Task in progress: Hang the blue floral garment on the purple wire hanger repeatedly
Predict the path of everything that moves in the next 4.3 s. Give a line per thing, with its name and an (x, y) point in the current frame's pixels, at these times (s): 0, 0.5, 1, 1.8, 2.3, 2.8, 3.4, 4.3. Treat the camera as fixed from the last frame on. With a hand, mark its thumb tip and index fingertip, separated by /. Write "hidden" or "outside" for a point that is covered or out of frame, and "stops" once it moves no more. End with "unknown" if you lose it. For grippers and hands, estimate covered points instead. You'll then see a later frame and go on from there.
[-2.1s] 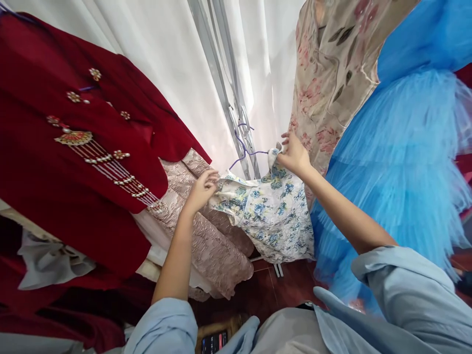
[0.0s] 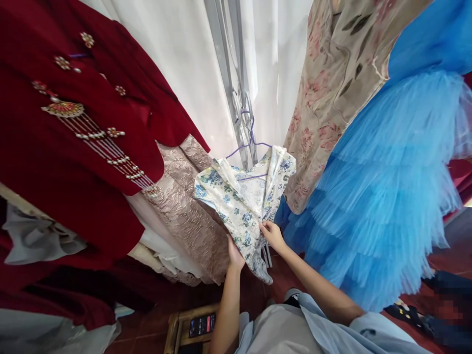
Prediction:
blue floral garment: (247, 205) (252, 197) (255, 201) (264, 200) (255, 185) (264, 199) (290, 231) (255, 202)
left hand: (228, 233)/(246, 227) (262, 236)/(264, 236) (270, 241)/(271, 245) (255, 154)/(256, 154) (206, 145)/(208, 152) (229, 190)/(237, 192) (271, 228)/(270, 228) (207, 207)/(208, 206)
right hand: (259, 225)/(262, 230) (260, 234)/(265, 239) (248, 155)/(254, 156) (257, 153)/(264, 159) (253, 201)/(260, 208) (254, 220)/(256, 205) (300, 188)/(297, 192) (280, 164)/(278, 168)

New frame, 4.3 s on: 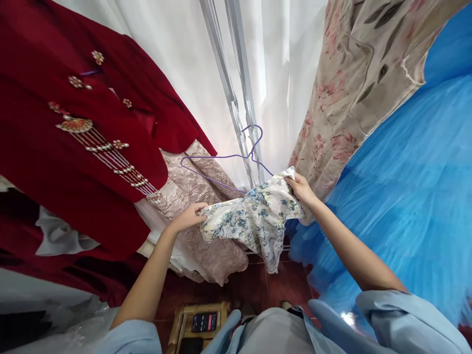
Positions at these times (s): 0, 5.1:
right hand: (284, 178)/(283, 180) (252, 156)/(253, 155)

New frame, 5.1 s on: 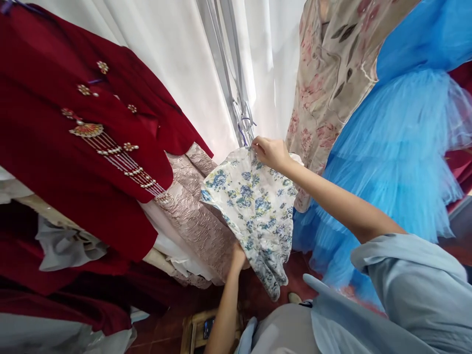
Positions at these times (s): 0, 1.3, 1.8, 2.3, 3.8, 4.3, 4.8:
blue floral garment: (254, 206) (240, 201) (267, 244) (269, 219) (261, 197) (264, 198) (266, 199)
purple wire hanger: (246, 141) (246, 141) (246, 141) (246, 141) (246, 141) (243, 151) (244, 149)
right hand: (254, 148)/(253, 148) (264, 214)/(265, 215) (259, 226)/(262, 230) (273, 164)/(273, 169) (289, 167)/(286, 171) unknown

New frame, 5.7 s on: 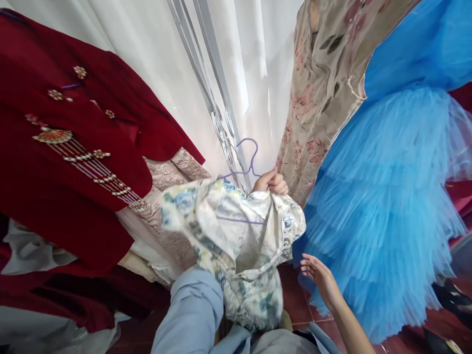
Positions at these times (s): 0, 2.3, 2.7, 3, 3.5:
blue floral garment: (240, 246) (233, 221) (235, 219) (234, 195) (239, 229)
purple wire hanger: (246, 182) (227, 165) stops
left hand: (272, 163)/(267, 184) (210, 236)/(210, 232) (229, 177)/(234, 178) (193, 161)/(198, 163) (201, 201)/(204, 205)
right hand: (310, 260)/(303, 256) (232, 171)/(231, 179) (229, 177)/(234, 186) (236, 213)/(239, 220) (230, 243)/(234, 227)

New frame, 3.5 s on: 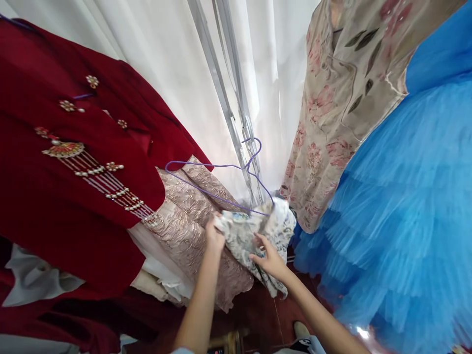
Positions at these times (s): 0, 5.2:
right hand: (250, 254)/(252, 236) (312, 295)/(301, 289)

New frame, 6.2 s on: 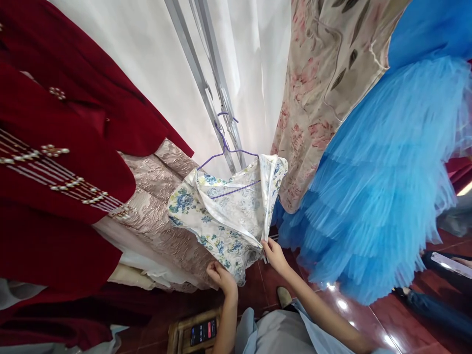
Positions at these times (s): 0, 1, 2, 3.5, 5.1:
blue floral garment: (230, 214) (239, 204) (236, 203) (237, 206) (263, 208)
left hand: (220, 257)/(219, 253) (256, 260)/(259, 257) (256, 257)/(258, 255) (267, 263)/(268, 265) unknown
right hand: (262, 240)/(264, 248) (254, 251)/(258, 255) (258, 255)/(260, 260) (226, 161)/(230, 169) (236, 240)/(234, 218)

